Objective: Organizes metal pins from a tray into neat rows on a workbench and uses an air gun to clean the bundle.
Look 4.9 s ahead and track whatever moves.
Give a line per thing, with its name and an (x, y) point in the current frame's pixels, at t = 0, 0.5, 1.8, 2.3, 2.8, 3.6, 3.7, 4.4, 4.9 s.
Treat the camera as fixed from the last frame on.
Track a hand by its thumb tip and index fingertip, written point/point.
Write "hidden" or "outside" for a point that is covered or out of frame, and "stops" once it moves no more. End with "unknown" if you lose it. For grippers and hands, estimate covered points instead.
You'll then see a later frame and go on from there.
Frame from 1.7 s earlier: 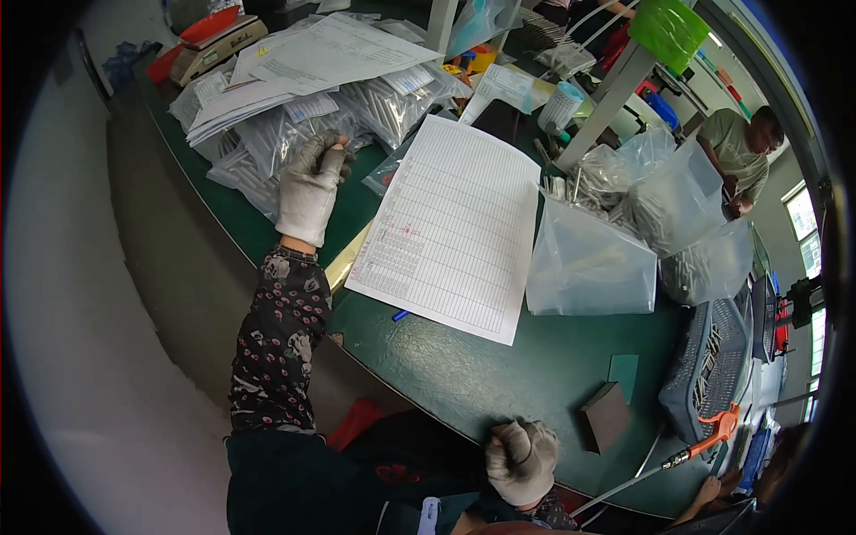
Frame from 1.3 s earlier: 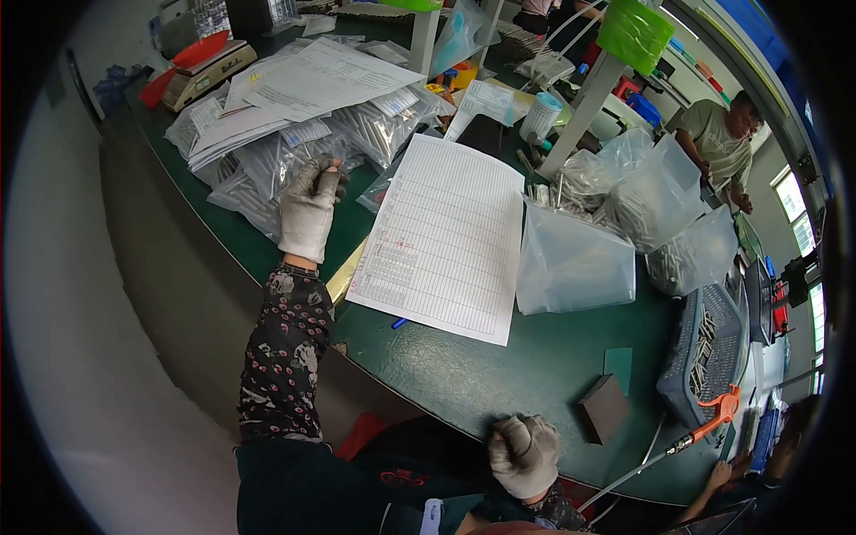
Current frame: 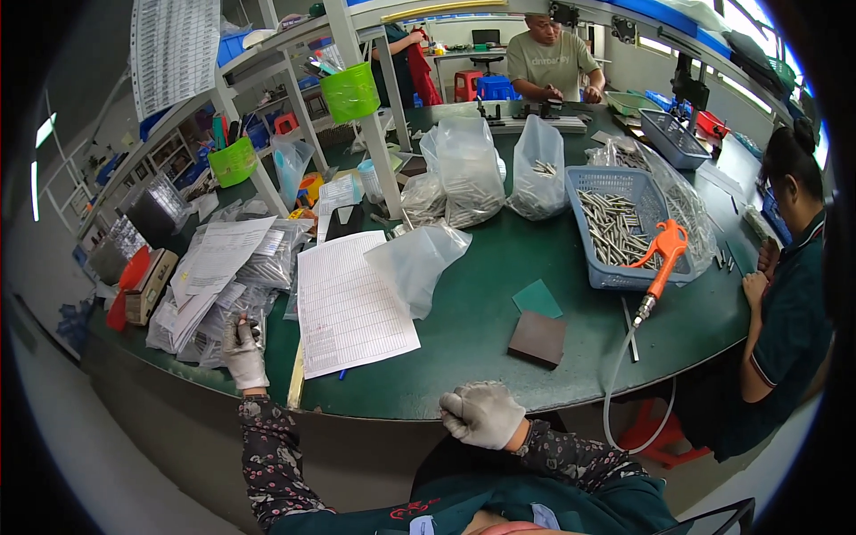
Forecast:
left hand: (242, 323)/(246, 316) (278, 342)/(275, 335) (283, 347)/(280, 339) (281, 345)/(279, 341) (274, 351)/(273, 345) (283, 345)/(280, 338) stops
right hand: (445, 416)/(450, 410) (453, 417)/(457, 415) (459, 423)/(471, 421) (450, 422)/(460, 414) (441, 431)/(449, 423) (456, 424)/(470, 420) stops

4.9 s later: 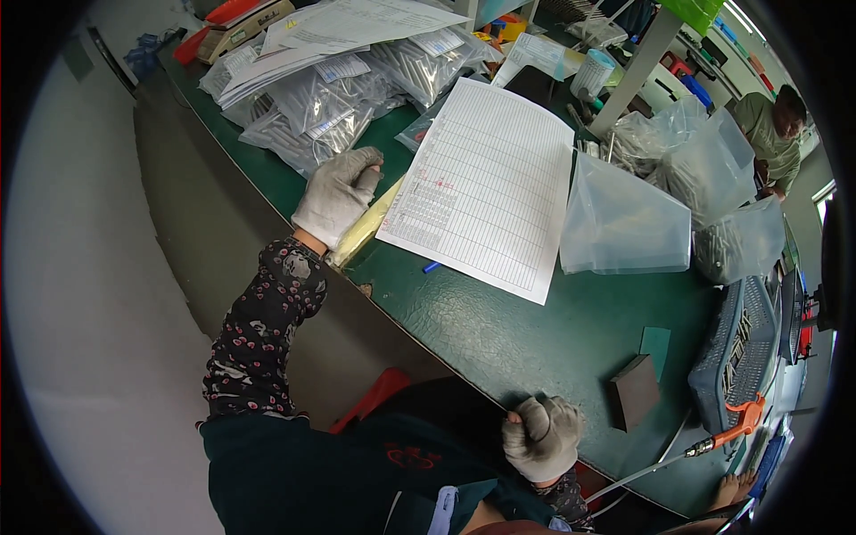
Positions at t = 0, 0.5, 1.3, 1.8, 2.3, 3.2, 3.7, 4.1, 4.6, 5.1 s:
right hand: (507, 413)/(520, 417) (506, 415)/(520, 416) (505, 415)/(520, 417) (508, 412)/(524, 424) (506, 414)/(521, 417) (504, 413)/(519, 414) (501, 413)/(514, 415) (500, 408)/(511, 411) (517, 438)/(528, 442) (618, 426)/(666, 388)

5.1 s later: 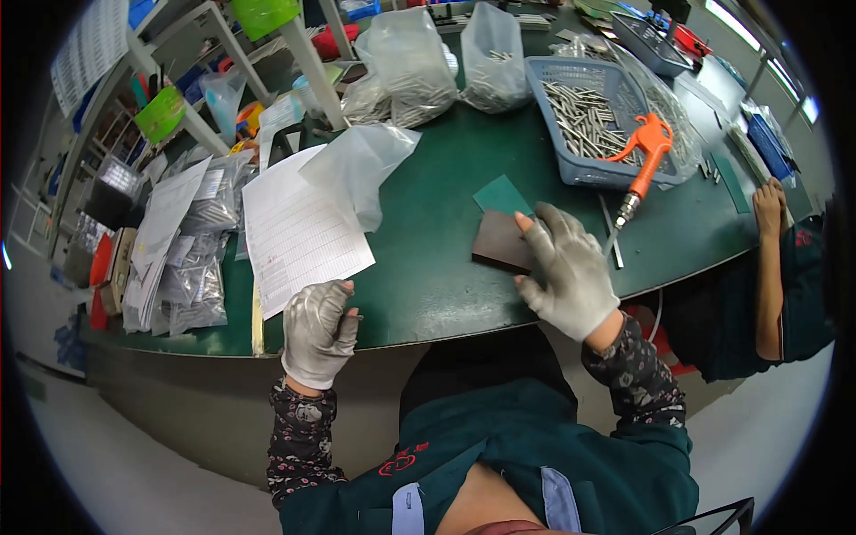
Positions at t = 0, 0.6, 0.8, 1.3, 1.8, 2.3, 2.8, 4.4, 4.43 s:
brown sanding block: (503, 241) (679, 221) (665, 232) stops
orange air gun: (651, 147) (651, 147) (651, 147) (657, 150) (687, 157) (691, 164) stops
left hand: (357, 307)/(347, 286) (441, 290)/(437, 270) (460, 279)/(457, 260) (518, 245)/(524, 224) (490, 238)/(494, 220) (493, 244)/(499, 225) (500, 248)/(503, 234) stops
right hand: (526, 277)/(526, 216) (658, 248)/(696, 221) (659, 247)/(684, 229) (623, 188)/(619, 195) (662, 203)/(668, 208) (665, 210)/(666, 213) (665, 213)/(674, 202) (681, 202)/(685, 193) (680, 201)/(684, 193)

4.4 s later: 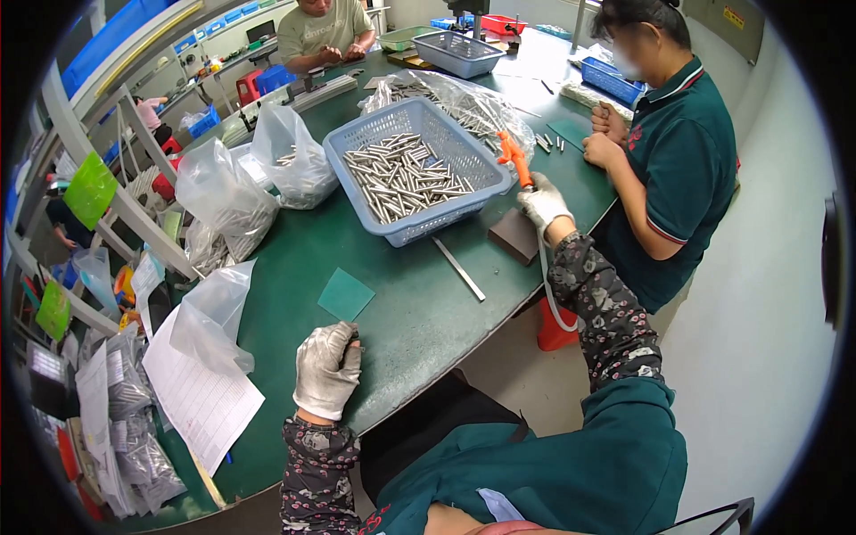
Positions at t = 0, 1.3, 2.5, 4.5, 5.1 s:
orange air gun: (515, 154) hidden hidden hidden (478, 202)
handful of metal pins: hidden hidden hidden (422, 181) (370, 243)
left hand: (357, 344)/(354, 330) (382, 356)/(378, 344) (388, 361)/(383, 351) (386, 356)/(381, 348) (356, 334)/(324, 299)
right hand: (524, 189)/(526, 179) (425, 215)/(438, 188) (407, 176)/(407, 171) (397, 170)/(391, 170) (359, 258)/(358, 246)

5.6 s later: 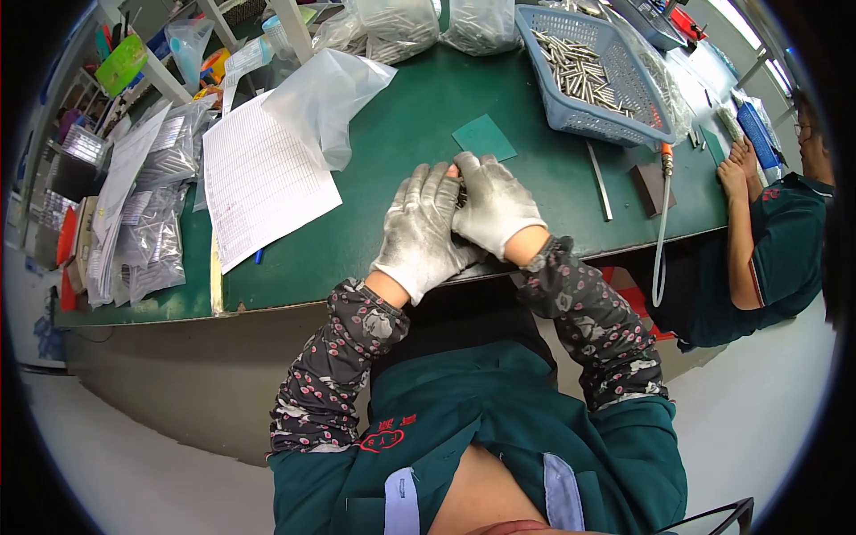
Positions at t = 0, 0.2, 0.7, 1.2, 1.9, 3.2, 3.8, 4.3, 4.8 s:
handful of metal pins: (461, 201) (472, 209) (481, 214) (482, 224) (497, 226) (497, 229) (499, 231) (482, 234) (468, 230)
left hand: (481, 250)/(448, 165) (478, 257)/(451, 168) (477, 251)/(484, 171) (469, 262)/(488, 192) (498, 260)/(494, 190) (488, 263)/(493, 196) (479, 278)/(500, 200) (465, 268)/(460, 200) (443, 264)/(443, 209)
right hand: (449, 195)/(466, 170) (497, 208)/(488, 163) (519, 228)/(512, 205) (516, 229)/(505, 208) (527, 240)/(520, 214) (540, 232)/(527, 221) (518, 255)/(510, 204) (485, 269)/(486, 205) (472, 256)/(484, 196)

